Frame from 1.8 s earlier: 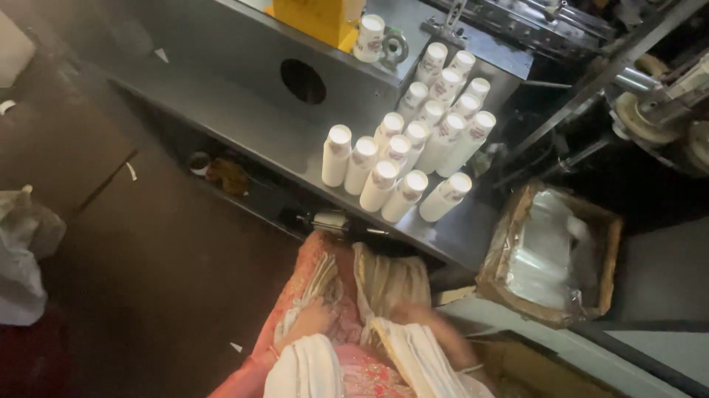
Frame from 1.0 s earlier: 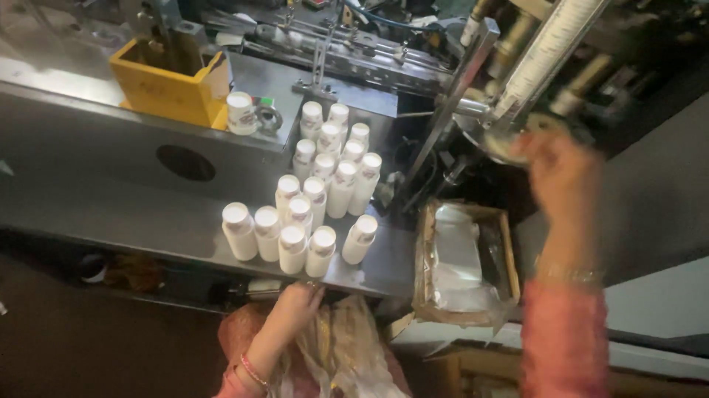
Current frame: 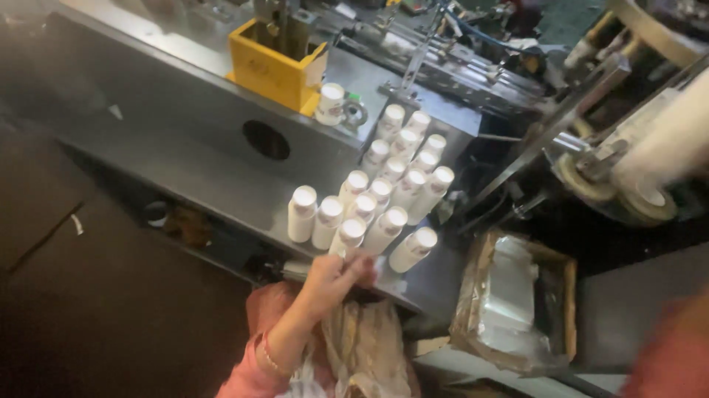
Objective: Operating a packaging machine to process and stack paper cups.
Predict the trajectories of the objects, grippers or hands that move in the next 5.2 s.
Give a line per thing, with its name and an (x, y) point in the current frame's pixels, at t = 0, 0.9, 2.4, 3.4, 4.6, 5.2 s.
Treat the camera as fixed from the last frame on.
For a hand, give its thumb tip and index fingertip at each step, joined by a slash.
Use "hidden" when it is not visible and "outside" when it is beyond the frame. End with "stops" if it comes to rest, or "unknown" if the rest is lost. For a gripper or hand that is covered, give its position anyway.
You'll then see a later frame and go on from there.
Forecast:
stack of white paper cups: (665, 138) (385, 370) (393, 247) (365, 259) stops
stack of white paper cups: (412, 250) (412, 250) (412, 250) (412, 250) (408, 265) (409, 261)
left hand: (361, 263)/(371, 263) (357, 374)/(370, 392) (366, 270)/(363, 277) (370, 272)/(369, 290) (387, 284)/(380, 298) (393, 283)/(388, 299)
right hand: outside/(442, 342) (418, 327)/(401, 301) (379, 259)/(391, 234) (395, 252)/(409, 222) (397, 278)/(412, 254) (397, 274)/(409, 251)

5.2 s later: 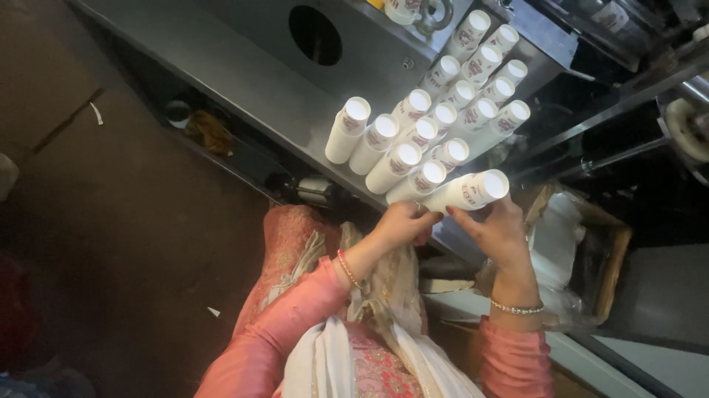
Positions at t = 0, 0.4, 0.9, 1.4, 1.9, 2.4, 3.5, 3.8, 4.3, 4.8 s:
stack of white paper cups: (415, 185) (415, 185) (415, 185) (418, 188) (412, 181) (411, 176) (421, 178) (430, 178) (463, 181) (463, 181)
stack of white paper cups: (465, 193) (464, 205) (486, 199) (492, 158) (492, 162) (500, 151) (580, 178) (482, 213) (470, 211) (438, 181)
left hand: (441, 214)/(430, 230) (402, 208)/(393, 210) (390, 201)/(381, 204) (383, 166)/(376, 165) (407, 166)/(410, 167) (401, 181)/(402, 176) (404, 199)/(397, 208) (407, 204)/(406, 204) (416, 212)/(413, 212) (406, 199)/(395, 205)
right hand: (451, 208)/(471, 184) (461, 216)/(482, 189) (439, 217)/(457, 203) (435, 190)/(449, 165) (435, 191)/(448, 156) (438, 186)/(450, 155) (486, 195)/(507, 178) (445, 229)/(460, 214) (470, 223)/(489, 197) (434, 193)/(453, 165)

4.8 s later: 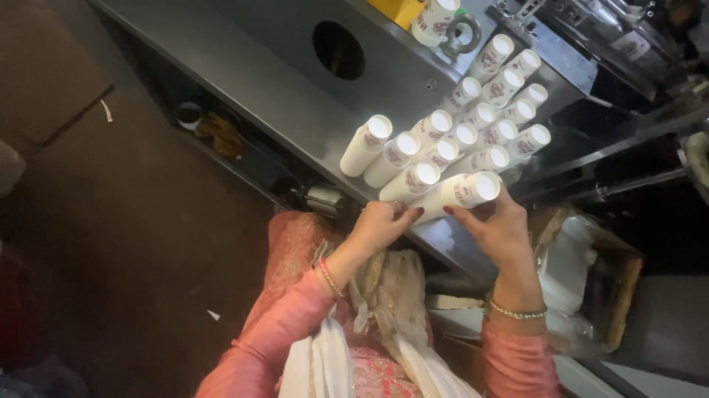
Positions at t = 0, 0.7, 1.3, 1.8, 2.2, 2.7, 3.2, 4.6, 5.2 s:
stack of white paper cups: (452, 196) (441, 198) (432, 199) (427, 220) (435, 238) (453, 246) (448, 248) (480, 256) (483, 263)
short stack of paper cups: hidden (550, 197) (525, 235) stops
left hand: (420, 211)/(408, 217) (431, 213)/(417, 227) (406, 212)/(404, 205) (426, 239)/(420, 210) (432, 258)/(417, 231) (436, 271)/(417, 231) (430, 271)/(425, 231) (427, 277)/(427, 235) (432, 275)/(429, 238)
right hand: (449, 207)/(468, 180) (503, 208)/(534, 184) (481, 214)/(503, 181) (407, 244)/(419, 223) (444, 251)/(447, 222) (462, 258)/(470, 229) (457, 265)/(468, 230) (479, 267)/(493, 236) (471, 276)/(489, 241)

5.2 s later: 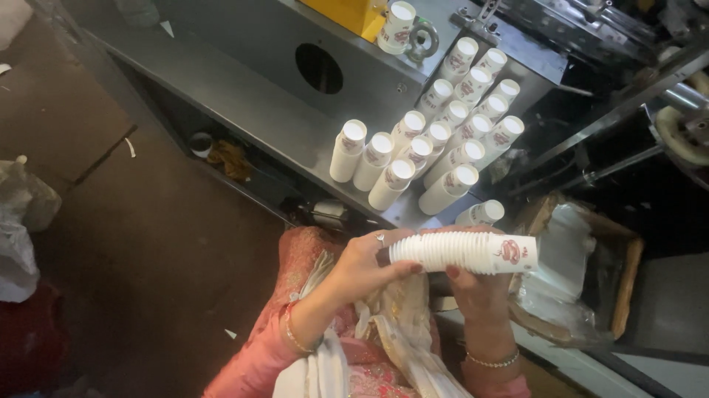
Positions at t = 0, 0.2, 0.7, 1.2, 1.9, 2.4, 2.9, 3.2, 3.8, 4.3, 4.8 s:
stack of white paper cups: (448, 190) (448, 190) (448, 190) (448, 190) (453, 198) (445, 224) (455, 220) stops
stack of white paper cups: (461, 252) (479, 249) (483, 245) (414, 211) (421, 204) (428, 201) (423, 205) stops
short stack of paper cups: (481, 214) (481, 214) (481, 214) (481, 214) (481, 214) (481, 214) (496, 207) (507, 215) stops
clear plastic sleeve: hidden hidden hidden hidden hidden hidden hidden (568, 259) (555, 263) (500, 314) (497, 309)
left hand: (416, 270)/(412, 236) (415, 267)/(414, 231) (424, 270)/(416, 223) (386, 248)/(387, 232) (407, 214)/(411, 206) (428, 206)/(428, 203) (424, 235)/(428, 228) (422, 251)/(426, 243) (440, 261)/(445, 252) (481, 269)/(478, 255) (450, 266)/(457, 262)
right hand: (448, 264)/(464, 231) (465, 261)/(481, 230) (468, 257)/(484, 224) (401, 224)/(418, 204) (458, 202)/(473, 190) (454, 229)/(468, 219) (496, 212)/(495, 198) (559, 249)/(566, 243) (558, 243)/(566, 247) (523, 289)/(514, 285) (492, 281)/(476, 283)

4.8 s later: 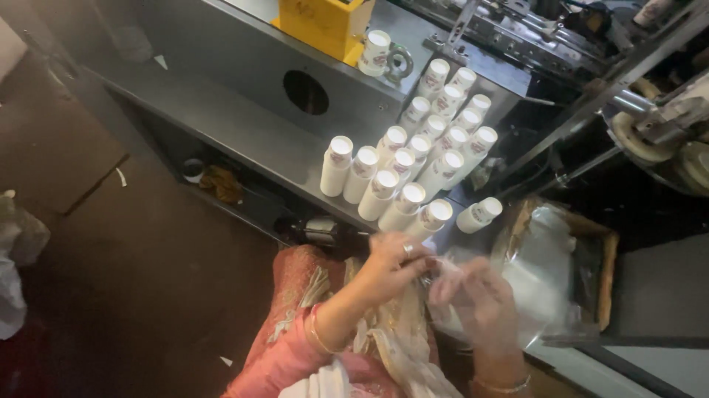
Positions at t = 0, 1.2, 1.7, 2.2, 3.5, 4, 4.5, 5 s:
stack of white paper cups: (429, 221) (411, 283) (430, 332) outside hidden hidden hidden hidden
stack of white paper cups: (439, 172) (439, 172) (439, 172) (439, 172) (439, 172) (439, 172) (439, 172) (435, 206)
clear plastic sleeve: (471, 298) (411, 311) (430, 328) outside hidden hidden hidden hidden
clear plastic sleeve: hidden hidden hidden (517, 306) (532, 271) (590, 277) (440, 265) (397, 313)
left hand: (427, 261)/(433, 258) (398, 253)/(399, 248) (451, 313)/(451, 288) (489, 284)/(474, 281) (527, 259)/(527, 254) (529, 269)/(531, 266) (420, 240)/(419, 243) (412, 289)/(401, 284)
right hand: (465, 272)/(451, 276) (429, 244)/(429, 238) (488, 261)/(491, 261) outside (537, 267)/(546, 271) (620, 307)/(626, 299) (458, 246)/(458, 231) (436, 206)/(451, 191)

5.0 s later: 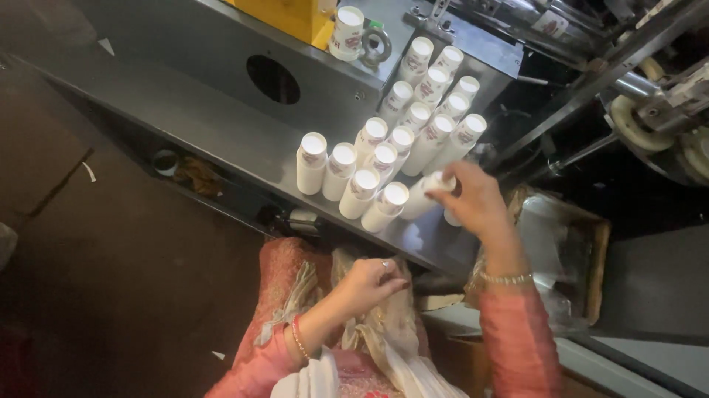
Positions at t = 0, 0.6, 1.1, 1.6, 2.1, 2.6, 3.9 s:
stack of white paper cups: (427, 195) (417, 227) (417, 227) (423, 215) (407, 289) (414, 340) hidden
clear plastic sleeve: (390, 310) (417, 317) (428, 318) (455, 233) (405, 300) (418, 336) hidden
clear plastic sleeve: hidden hidden hidden hidden hidden (570, 262) (611, 266)
left hand: (405, 284)/(393, 279) (417, 285)/(426, 267) (420, 302)/(417, 302) (409, 216)/(412, 214) (397, 249)/(398, 248) (447, 311)/(443, 291) (516, 264)/(533, 247)
right hand: (428, 195)/(444, 177) (421, 304)/(419, 282) (427, 286)/(428, 284) (448, 193)/(446, 192) (421, 245)/(420, 240) (478, 288)/(483, 282) (653, 284)/(656, 281)

